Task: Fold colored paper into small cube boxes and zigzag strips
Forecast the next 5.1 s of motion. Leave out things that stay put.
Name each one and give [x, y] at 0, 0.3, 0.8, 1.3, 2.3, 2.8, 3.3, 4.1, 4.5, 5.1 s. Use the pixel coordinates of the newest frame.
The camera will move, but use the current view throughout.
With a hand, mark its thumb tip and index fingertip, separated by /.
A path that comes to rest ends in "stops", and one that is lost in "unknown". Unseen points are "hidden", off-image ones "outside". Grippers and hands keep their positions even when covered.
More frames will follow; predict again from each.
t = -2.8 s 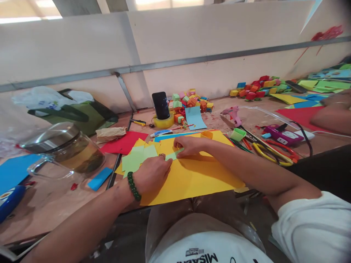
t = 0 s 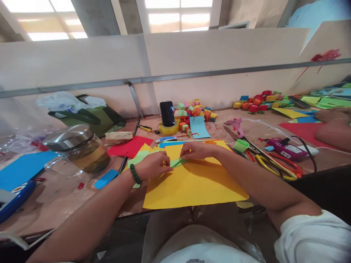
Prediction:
light green creased origami paper: [176, 162] [175, 150] [168, 145] [166, 145] [166, 142] [168, 144] [169, 143] [178, 154] [176, 152] [173, 140]
left hand: [173, 169]/[168, 169] [173, 152]/[171, 150] [166, 142]/[168, 143] [159, 140]/[165, 141] [163, 142]/[165, 141] unknown
right hand: [184, 159]/[183, 160] [178, 146]/[177, 151] [175, 146]/[175, 130] [175, 149]/[172, 143] [176, 147]/[173, 146] [172, 146]/[182, 144] [186, 138]/[187, 131] [180, 155]/[174, 148] [177, 155]/[173, 150] [175, 146]/[174, 141]

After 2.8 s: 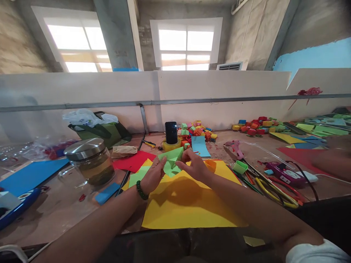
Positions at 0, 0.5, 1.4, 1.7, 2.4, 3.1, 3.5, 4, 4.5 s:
light green creased origami paper: [172, 160] [172, 159] [180, 170] [178, 169] [176, 157] [172, 179] [174, 184] [175, 177] [176, 175]
right hand: [175, 162]/[185, 161] [188, 156]/[189, 149] [182, 172]/[176, 164] [179, 171]/[175, 166] [178, 162]/[177, 158] [182, 172]/[182, 170] [181, 176]/[178, 174] [181, 169]/[182, 167] [182, 164]/[186, 163]

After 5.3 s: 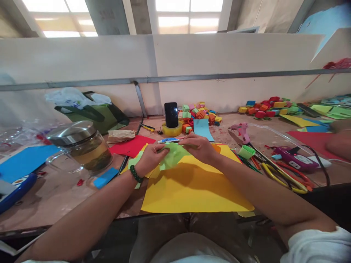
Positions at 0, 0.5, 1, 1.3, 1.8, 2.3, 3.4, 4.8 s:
light green creased origami paper: [173, 155] [173, 155] [174, 152] [174, 157] [174, 156] [175, 158] [175, 158] [178, 165]
left hand: [171, 150]/[171, 155] [168, 152]/[175, 143] [170, 153]/[178, 144] [169, 154]/[174, 151] [175, 158]/[178, 155] [171, 160]/[181, 150] [172, 155]/[181, 148] [170, 161]/[178, 159]
right hand: [184, 145]/[178, 146] [185, 149]/[179, 155] [181, 154]/[179, 158] [183, 155]/[181, 159] [183, 159]/[180, 162] [185, 155]/[184, 161] [185, 155]/[180, 158] [181, 157]/[168, 153]

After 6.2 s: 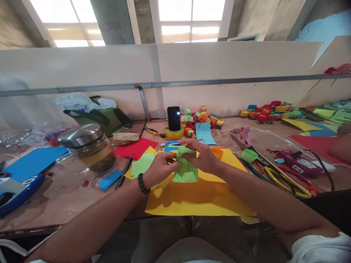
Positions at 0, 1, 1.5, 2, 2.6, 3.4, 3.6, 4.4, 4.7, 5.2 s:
light green creased origami paper: [185, 165] [180, 157] [184, 170] [184, 167] [179, 156] [179, 164] stops
left hand: [180, 163]/[181, 167] [178, 153]/[177, 158] [182, 162]/[178, 171] [180, 158]/[178, 165] [176, 150]/[177, 151] [171, 162]/[176, 165] [172, 164]/[177, 166] [175, 155]/[174, 154] [179, 158]/[178, 156] [178, 160]/[180, 155]
right hand: [184, 155]/[178, 145] [183, 150]/[185, 148] [176, 161]/[181, 159] [180, 151]/[181, 147] [188, 149]/[185, 147] [189, 152]/[189, 152] [191, 154]/[188, 156] [191, 155]/[184, 161] [187, 157]/[182, 163] [186, 157]/[185, 162]

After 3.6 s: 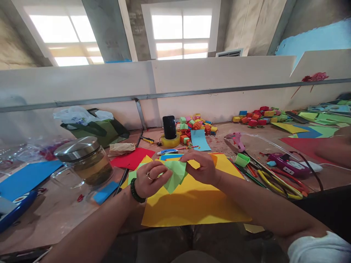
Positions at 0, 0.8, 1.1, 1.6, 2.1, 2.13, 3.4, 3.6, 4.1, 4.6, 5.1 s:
left hand: [167, 173]/[172, 175] [170, 164]/[170, 163] [174, 166]/[173, 164] [173, 168]/[175, 164] [170, 163]/[174, 160] [170, 162]/[173, 160] [172, 169]/[175, 164] [172, 167]/[176, 164] [174, 165]/[177, 167] [169, 164]/[175, 159] [173, 165]/[176, 163]
right hand: [185, 162]/[181, 164] [184, 163]/[179, 169] [182, 165]/[177, 171] [180, 165]/[179, 170] [179, 167]/[175, 170] [179, 166]/[175, 169] [182, 164]/[179, 169] [181, 164]/[179, 167] [179, 163]/[180, 165] [178, 166]/[177, 162] [176, 163]/[177, 164]

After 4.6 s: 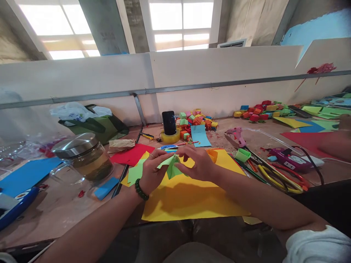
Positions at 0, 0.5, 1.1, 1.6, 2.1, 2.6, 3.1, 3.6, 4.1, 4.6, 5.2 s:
light green creased origami paper: [172, 166] [175, 170] [179, 180] [181, 178] [177, 180] [178, 181] [177, 181] [177, 182] [179, 171] [178, 170] [174, 151]
left hand: [169, 160]/[174, 155] [173, 161]/[176, 159] [179, 169]/[170, 178] [178, 172]/[173, 177] [172, 173]/[166, 178] [172, 173]/[166, 177] [172, 171]/[171, 179] [171, 176]/[176, 178] [173, 152]/[185, 159] [173, 152]/[183, 152] [183, 166]/[178, 154]
right hand: [177, 162]/[177, 158] [176, 159]/[177, 160] [177, 164]/[178, 168] [183, 167]/[183, 170] [174, 166]/[175, 169] [173, 167]/[174, 169] [177, 169]/[180, 170] [178, 171]/[180, 173] [179, 160]/[180, 162] [182, 161]/[178, 161] [182, 153]/[178, 143]

